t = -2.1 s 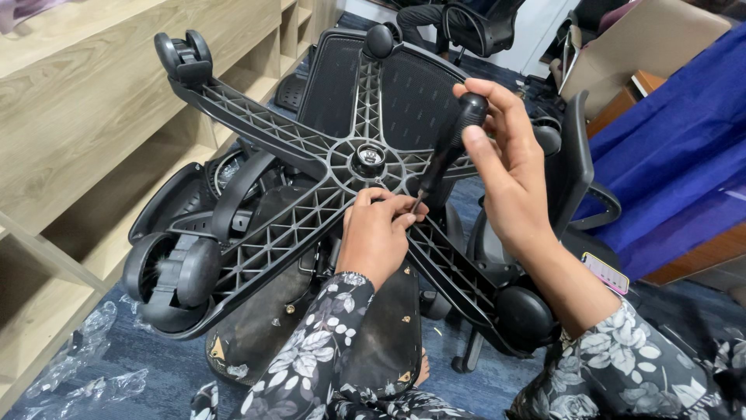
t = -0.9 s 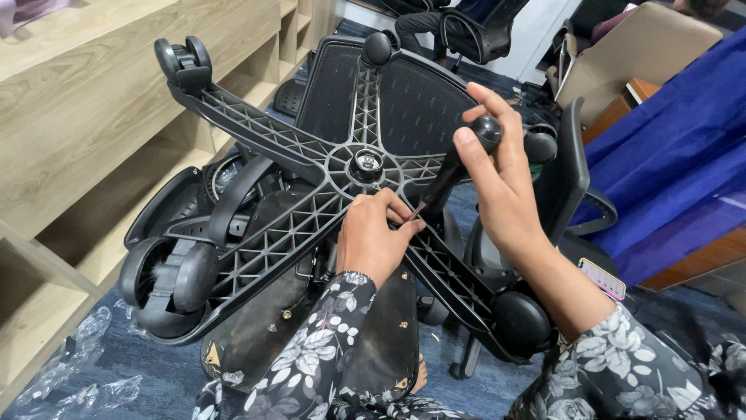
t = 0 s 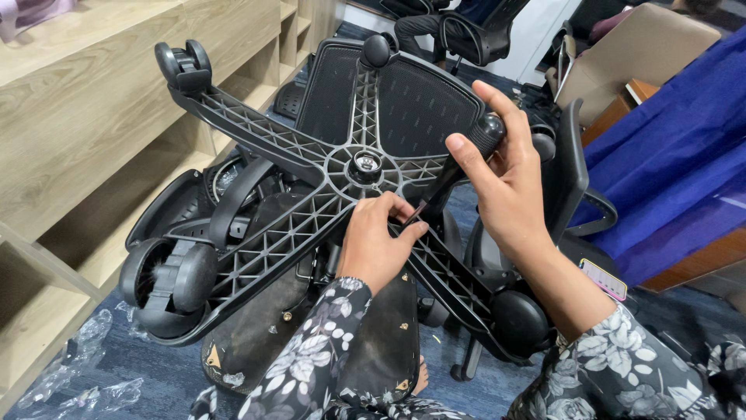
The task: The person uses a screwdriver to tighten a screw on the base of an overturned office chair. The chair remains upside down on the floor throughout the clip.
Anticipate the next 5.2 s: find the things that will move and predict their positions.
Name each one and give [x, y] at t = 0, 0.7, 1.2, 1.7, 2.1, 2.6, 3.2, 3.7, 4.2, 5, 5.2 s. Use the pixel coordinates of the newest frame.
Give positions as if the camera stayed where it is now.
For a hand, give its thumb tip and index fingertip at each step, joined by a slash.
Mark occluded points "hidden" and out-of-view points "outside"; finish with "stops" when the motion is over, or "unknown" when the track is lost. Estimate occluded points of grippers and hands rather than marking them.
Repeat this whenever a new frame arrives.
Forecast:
black-handled screwdriver: [457, 166] [453, 156] [448, 155] [442, 156] [459, 162] [451, 155] [449, 156] [446, 156] [452, 158] [465, 179] [457, 170]
left hand: [422, 226]/[407, 219] [413, 222]/[410, 213] [414, 227]/[414, 214] [405, 220]/[415, 213] [413, 227]/[412, 218] [407, 228]/[419, 212] [417, 229]/[406, 223] [409, 217]/[417, 210] [420, 226]/[406, 218] stops
right hand: [453, 141]/[477, 88] [464, 141]/[488, 85] [446, 146]/[468, 92] [445, 147]/[463, 92] [466, 133]/[477, 93] [483, 128]/[480, 92] [460, 143]/[476, 99] [470, 153]/[470, 101] [456, 138]/[489, 110] [462, 141]/[480, 118] [461, 140]/[484, 98]

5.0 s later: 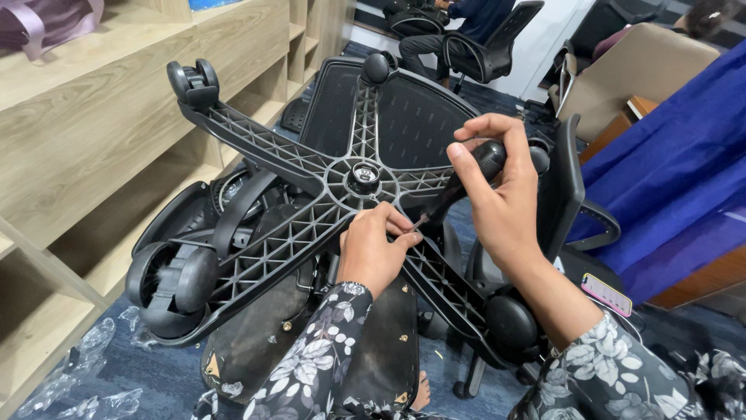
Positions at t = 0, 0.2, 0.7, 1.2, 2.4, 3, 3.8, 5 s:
black-handled screwdriver: [458, 186] [450, 177] [450, 174] [443, 163] [441, 158] [439, 168] [435, 164] [454, 164]
left hand: [415, 238]/[403, 233] [414, 236]/[413, 218] [408, 229]/[413, 225] [412, 232]/[406, 227] [415, 229]/[415, 223] [417, 237]/[407, 232] [407, 235]/[417, 224] [418, 216]/[425, 212]
right hand: [453, 148]/[469, 126] [452, 147]/[474, 107] [457, 151]/[476, 100] [454, 155]/[474, 102] [458, 146]/[468, 102] [443, 160]/[454, 123] [443, 159]/[451, 99] [460, 141]/[467, 101]

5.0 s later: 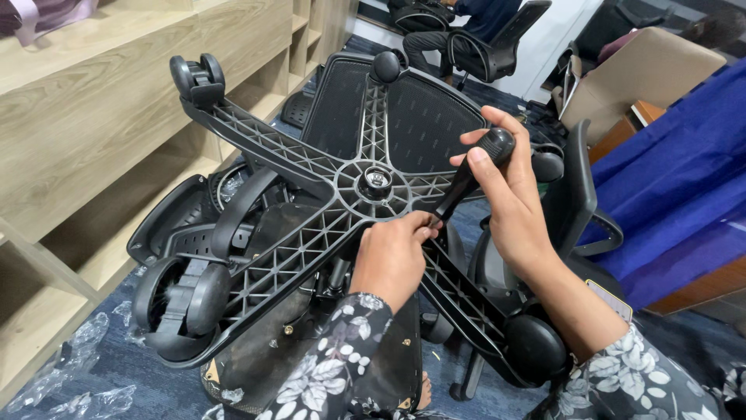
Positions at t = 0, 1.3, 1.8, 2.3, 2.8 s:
left hand: [428, 227]/[435, 223] [445, 210]/[443, 191] [449, 195]/[453, 164] [464, 200]/[440, 150] [445, 201]/[445, 169]
right hand: [476, 153]/[485, 111] [457, 168]/[476, 112] [484, 158]/[497, 115] [472, 165]/[488, 120] [470, 166]/[478, 114]

